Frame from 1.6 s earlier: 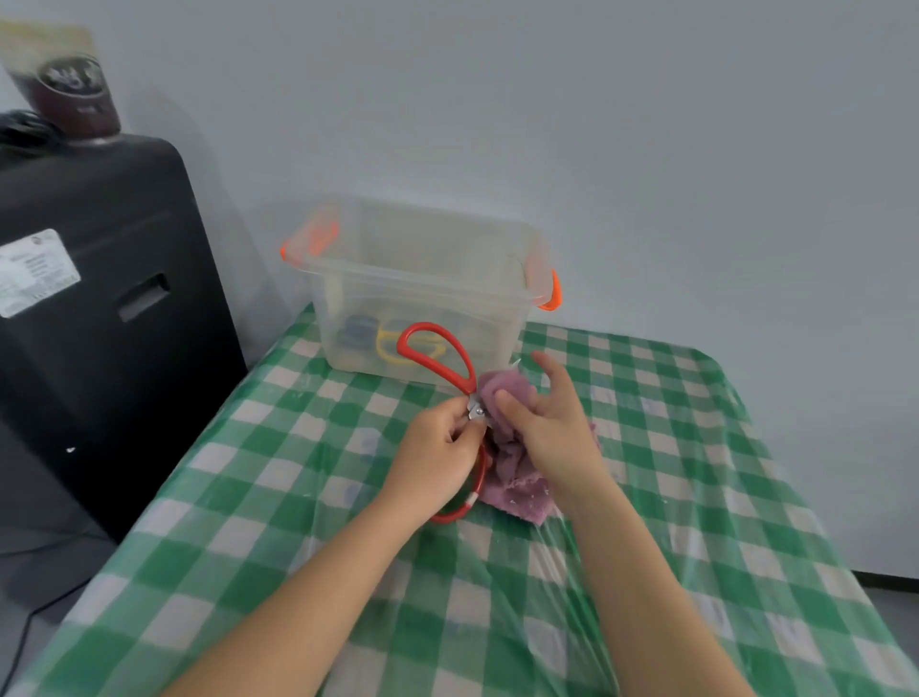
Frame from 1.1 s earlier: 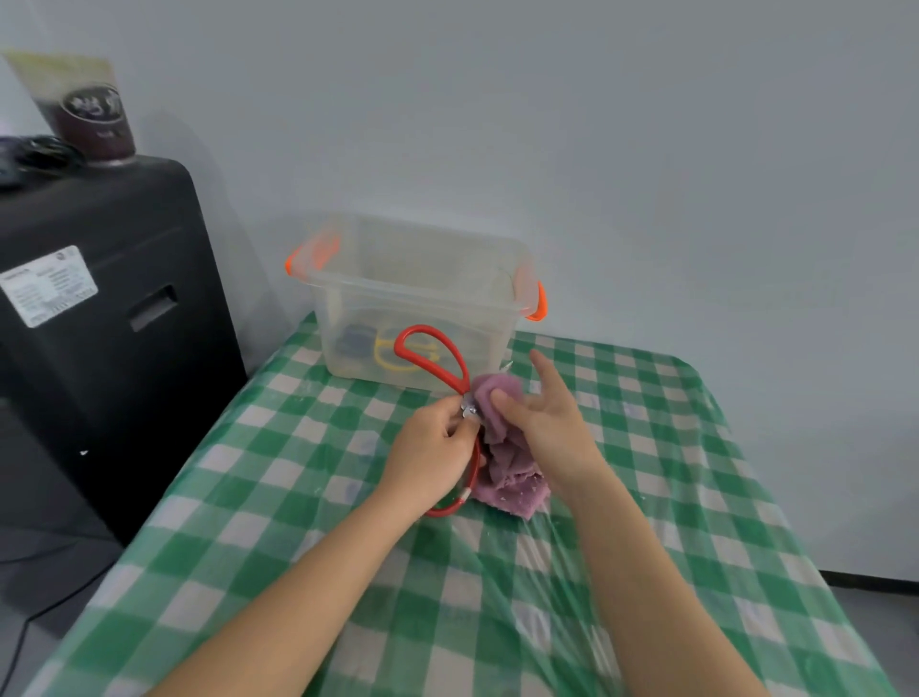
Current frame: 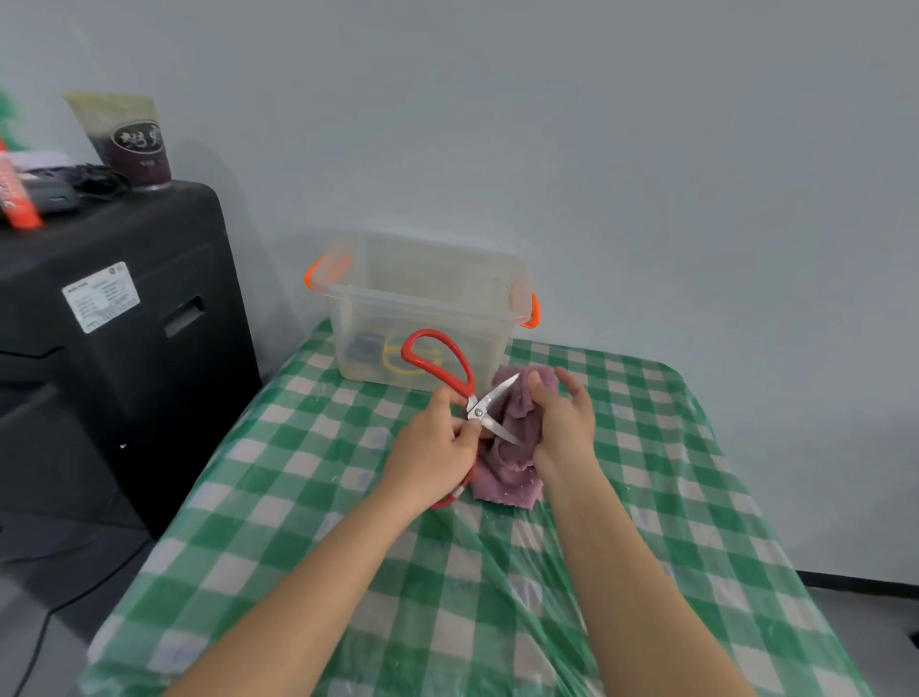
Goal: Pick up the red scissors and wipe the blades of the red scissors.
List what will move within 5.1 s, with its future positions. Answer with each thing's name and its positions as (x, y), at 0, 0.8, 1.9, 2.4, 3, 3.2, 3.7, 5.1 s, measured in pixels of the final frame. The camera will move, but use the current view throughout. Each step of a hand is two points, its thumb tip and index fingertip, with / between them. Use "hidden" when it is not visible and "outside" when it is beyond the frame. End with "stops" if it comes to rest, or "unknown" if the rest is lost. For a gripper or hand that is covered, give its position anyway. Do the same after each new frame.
red-handled scissors: (470, 405) (473, 402) (458, 378) (474, 388) (476, 393) (471, 386) (476, 398) (465, 385)
left hand: (476, 417)/(471, 407) (484, 415)/(479, 407) (468, 387)/(466, 377) (489, 403)/(487, 399) (487, 406)/(481, 400) (483, 395)/(478, 393) (485, 411)/(478, 410) (476, 395)/(466, 393)
right hand: (527, 377)/(550, 368) (494, 401)/(482, 397) (513, 375)/(512, 373) (494, 371)/(516, 378) (504, 375)/(541, 383) (486, 380)/(519, 370) (502, 379)/(541, 378) (482, 399)/(511, 385)

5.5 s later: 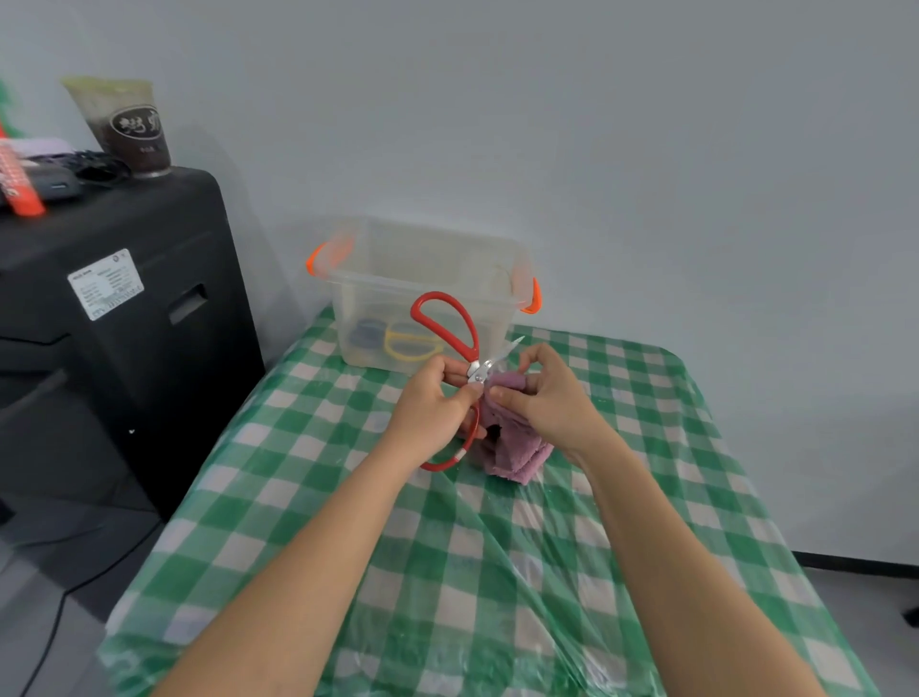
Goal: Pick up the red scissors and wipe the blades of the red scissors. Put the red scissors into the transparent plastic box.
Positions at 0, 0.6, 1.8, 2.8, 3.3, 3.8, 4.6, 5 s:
red-handled scissors: (472, 369) (472, 347) (459, 274) (431, 282) (409, 322) stops
pink cloth: (513, 430) (516, 432) (525, 437) (525, 437) (525, 437) (491, 385) (491, 370) (495, 358)
left hand: (479, 378)/(471, 376) (483, 355)/(475, 352) (457, 278)/(449, 225) (403, 284)/(396, 284) (496, 295)/(492, 302) (479, 320)/(480, 318) (474, 317)/(489, 319) (493, 268)/(510, 276)
right hand: (492, 394)/(516, 375) (549, 382)/(546, 376) (482, 235)/(451, 232) (494, 273)/(475, 282) (518, 362)/(514, 342) (522, 366)/(527, 346) (575, 289)/(581, 271) (524, 310)/(548, 262)

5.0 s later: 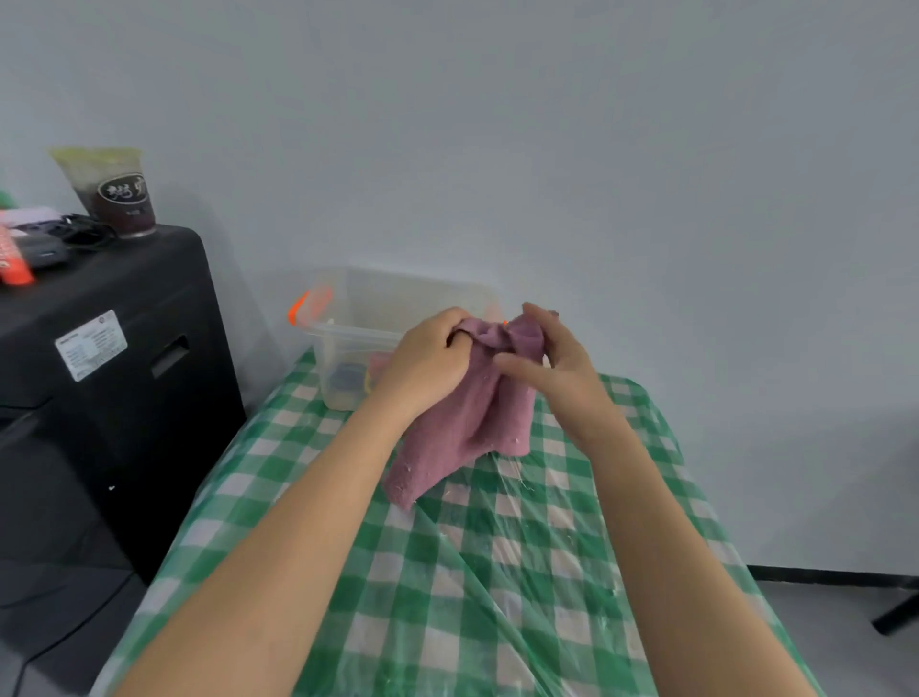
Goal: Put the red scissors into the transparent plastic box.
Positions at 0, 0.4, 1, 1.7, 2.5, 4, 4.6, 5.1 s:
pink cloth: (470, 404) (468, 395) (488, 372) (472, 380) (464, 487) (475, 482) (471, 481) (460, 478)
left hand: (464, 324)/(480, 330) (441, 350)/(439, 330) (366, 296)/(363, 317) (361, 341)/(378, 337) (358, 432)/(363, 439) (462, 429)/(455, 419) (463, 451)/(446, 418) (457, 468)/(455, 437)
right hand: (493, 362)/(513, 316) (549, 326)/(532, 329) (602, 321)/(578, 311) (588, 379)/(572, 381) (565, 469)/(552, 473) (553, 441)/(552, 445) (564, 441)/(568, 445) (468, 478)/(479, 443)

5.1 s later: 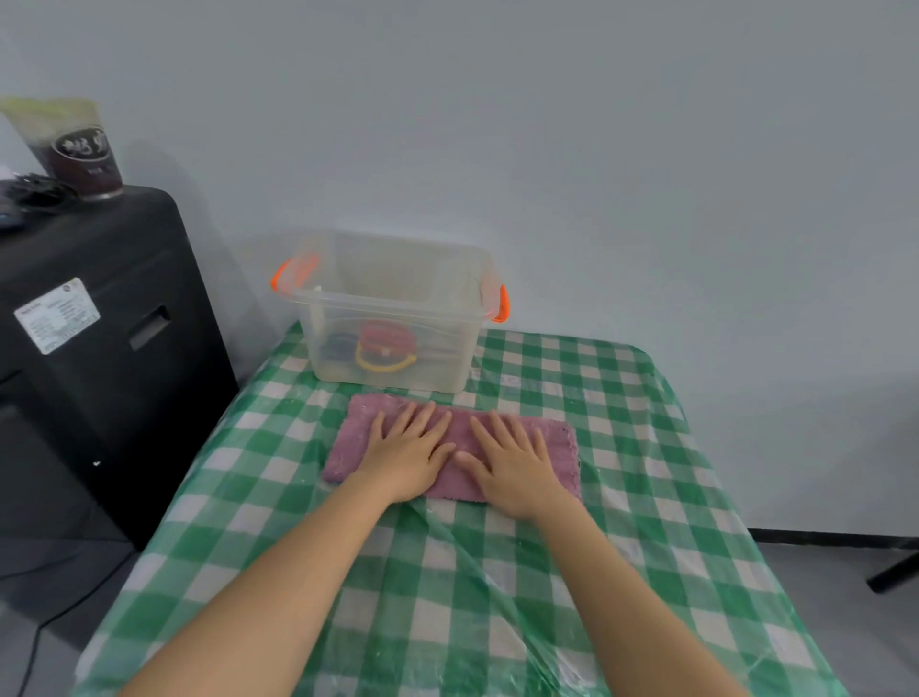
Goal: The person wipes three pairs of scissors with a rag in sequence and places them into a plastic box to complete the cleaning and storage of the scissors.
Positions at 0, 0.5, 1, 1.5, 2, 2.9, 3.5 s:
pink cloth: (454, 450) (455, 451) (461, 447) (457, 383) (475, 379) (547, 380) (521, 361)
left hand: (451, 440)/(449, 408) (473, 497)/(468, 467) (444, 444)/(451, 440) (393, 332)/(408, 327) (411, 332)/(436, 331) (519, 391)/(508, 355) (523, 386)/(513, 346)
right hand: (462, 450)/(474, 413) (487, 429)/(473, 403) (467, 403)/(474, 411) (511, 358)/(515, 353) (542, 330)/(535, 333) (569, 380)/(587, 339) (530, 374)/(532, 344)

